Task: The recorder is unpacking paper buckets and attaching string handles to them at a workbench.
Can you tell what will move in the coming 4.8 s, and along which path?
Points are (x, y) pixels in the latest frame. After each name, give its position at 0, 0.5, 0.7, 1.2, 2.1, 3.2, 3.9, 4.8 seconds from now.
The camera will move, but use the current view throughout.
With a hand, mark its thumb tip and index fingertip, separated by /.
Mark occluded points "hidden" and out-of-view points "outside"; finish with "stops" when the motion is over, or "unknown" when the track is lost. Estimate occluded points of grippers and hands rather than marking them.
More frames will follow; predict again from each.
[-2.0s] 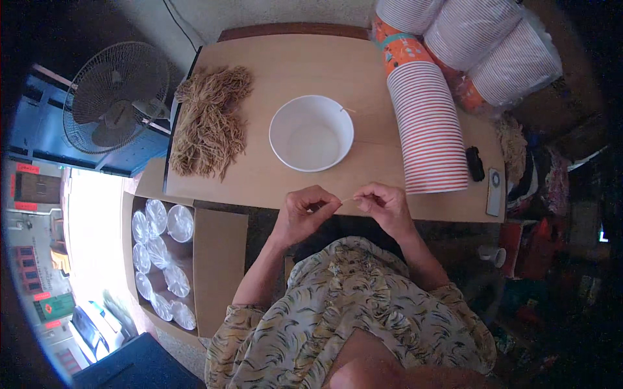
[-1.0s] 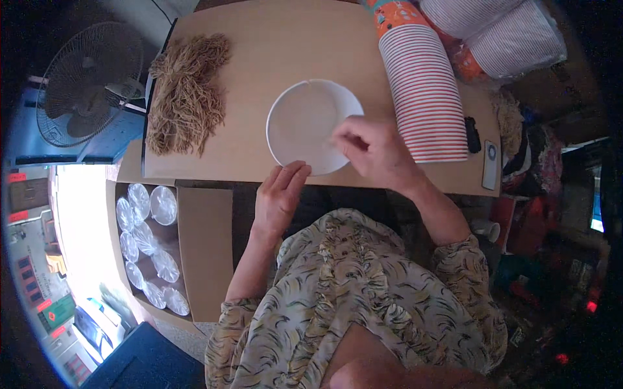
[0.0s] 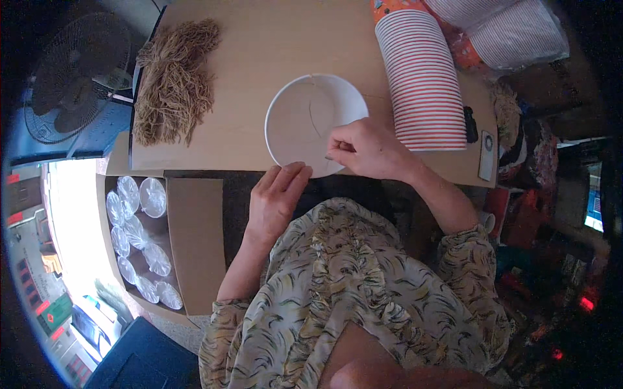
white paper bucket: (316, 124) (316, 124) (318, 125) (316, 124) (316, 124) (305, 103) (305, 103) (315, 130)
tan string handle: (312, 117) (316, 116) (318, 116) (319, 116) (317, 116) (308, 100) (315, 106) (318, 118)
left hand: (299, 186)/(307, 169) (296, 188)/(307, 171) (296, 188)/(308, 171) (298, 186)/(307, 169) (298, 185)/(306, 169) (301, 154)/(295, 131) (308, 147)/(309, 136) (306, 188)/(313, 173)
right hand: (333, 151)/(337, 148) (330, 154)/(335, 151) (332, 156)/(335, 153) (333, 155)/(337, 152) (334, 157)/(339, 154) (329, 126)/(331, 133) (326, 133)/(327, 133) (336, 159)/(341, 158)

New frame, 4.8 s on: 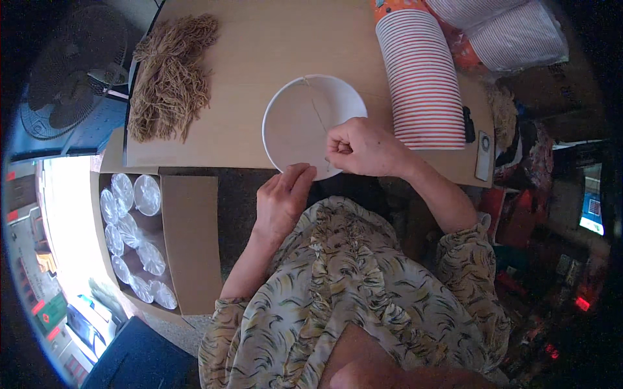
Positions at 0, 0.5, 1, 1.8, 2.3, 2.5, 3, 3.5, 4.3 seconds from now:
white paper bucket: (314, 126) (315, 125) (315, 125) (305, 107) (301, 103) (299, 102) (304, 96) (308, 95) (315, 95)
tan string handle: (318, 115) (317, 114) (317, 114) (316, 113) (295, 108) (295, 105) (309, 109) (312, 106) (323, 108)
left hand: (304, 185)/(312, 170) (305, 184)/(312, 169) (305, 183)/(313, 169) (308, 160)/(323, 152) (303, 155)/(319, 143) (298, 156)/(315, 140) (322, 143)/(321, 136) (319, 132)/(315, 134) (320, 120)/(322, 125)
right hand: (336, 156)/(340, 156) (335, 154)/(341, 154) (337, 159)/(342, 155) (339, 142)/(335, 139) (317, 155)/(312, 157) (320, 149)/(314, 152) (319, 156)/(319, 151) (329, 148)/(332, 142) (347, 123)/(345, 127)

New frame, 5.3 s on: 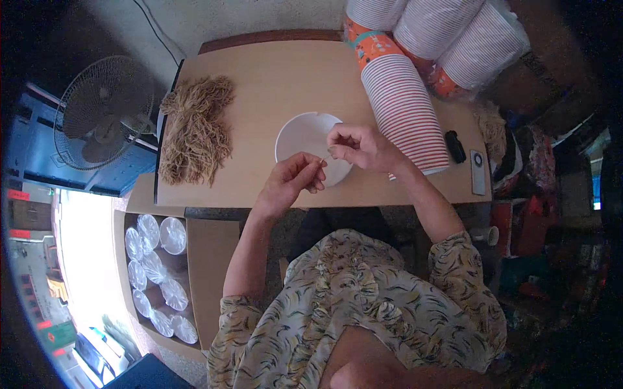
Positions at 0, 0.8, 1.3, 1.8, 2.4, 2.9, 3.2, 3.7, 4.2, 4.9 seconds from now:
left hand: (314, 161)/(324, 168) (313, 164)/(313, 158) (312, 163)/(310, 157) (310, 161)/(307, 155) (307, 160)/(310, 160) (313, 160)/(315, 159) stops
right hand: (333, 151)/(334, 149) (319, 149)/(320, 152) (318, 153)/(319, 156) (320, 153)/(322, 158) (328, 149)/(324, 146) (326, 161)/(326, 157) (326, 159)/(330, 161) (325, 153)/(330, 159) (325, 150)/(328, 155) (327, 157)/(323, 155)

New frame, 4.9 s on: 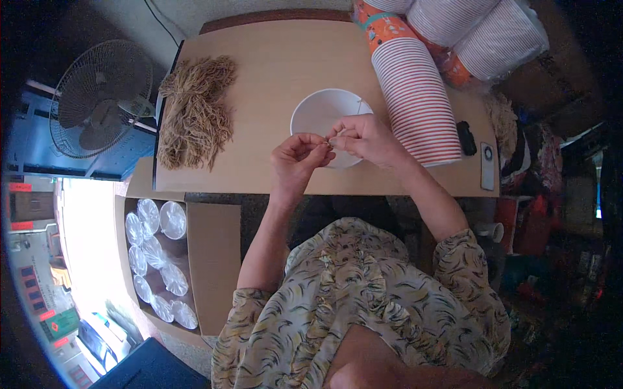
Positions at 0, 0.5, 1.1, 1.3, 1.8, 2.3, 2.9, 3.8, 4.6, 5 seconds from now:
white paper bucket: (332, 126) (334, 130) (336, 131) (337, 131) (342, 132) stops
right hand: (334, 142)/(330, 139) (335, 147)/(336, 148) (333, 147)/(334, 148) (335, 150)/(338, 151) (338, 142)/(337, 145) (340, 147)/(340, 147) (338, 141)/(338, 145) (338, 140)/(335, 143) (335, 138)/(333, 144) (339, 135)/(341, 144)

